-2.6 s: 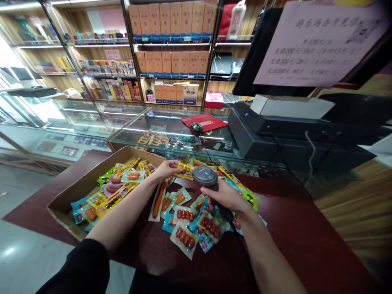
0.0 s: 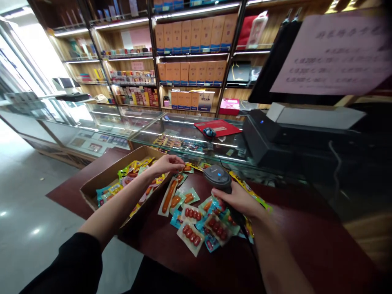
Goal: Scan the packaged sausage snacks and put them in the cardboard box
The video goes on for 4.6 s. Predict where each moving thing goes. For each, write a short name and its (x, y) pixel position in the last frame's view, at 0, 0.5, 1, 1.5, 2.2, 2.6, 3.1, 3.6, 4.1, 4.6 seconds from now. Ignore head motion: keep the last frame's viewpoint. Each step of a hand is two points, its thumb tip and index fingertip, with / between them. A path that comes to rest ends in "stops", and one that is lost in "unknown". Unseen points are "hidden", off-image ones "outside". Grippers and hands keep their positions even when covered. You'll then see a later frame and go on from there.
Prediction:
gray handheld barcode scanner: (218, 177) (221, 177) (217, 178) (211, 181) (210, 182) (210, 181) (206, 182) (216, 178) (229, 175) (225, 177)
lime green sausage snack packet: (190, 197) (190, 197) (192, 191) (192, 168) (191, 170) (190, 168) (133, 159) (95, 184) stops
left hand: (185, 166)/(183, 165) (196, 196)/(195, 192) (189, 196)/(190, 191) (192, 169)/(193, 167) (191, 167)/(192, 165) (191, 165)/(192, 163) (133, 154)/(136, 152) (160, 161)/(162, 158) (196, 170)/(196, 169) (187, 175)/(188, 167)
right hand: (211, 190)/(214, 192) (215, 189)/(220, 190) (211, 190)/(216, 190) (206, 193)/(208, 191) (205, 195)/(204, 186) (205, 195)/(204, 185) (199, 196)/(204, 194) (208, 191)/(213, 194) (221, 187)/(226, 190) (217, 190)/(221, 188)

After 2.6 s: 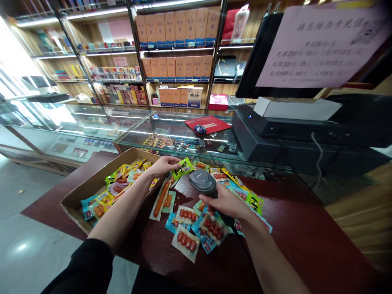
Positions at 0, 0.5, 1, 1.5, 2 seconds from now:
gray handheld barcode scanner: (203, 182) (199, 184) (208, 178) (221, 174) (217, 176)
lime green sausage snack packet: (183, 168) (120, 164) (78, 195) stops
left hand: (183, 166)/(184, 163) (118, 160)/(122, 157) (150, 165)/(151, 161) (188, 170)/(188, 169) (180, 175)/(181, 167)
right hand: (198, 197)/(197, 186) (192, 199)/(197, 196) (202, 193)/(207, 194) (214, 188)/(219, 189) (211, 191)/(214, 188)

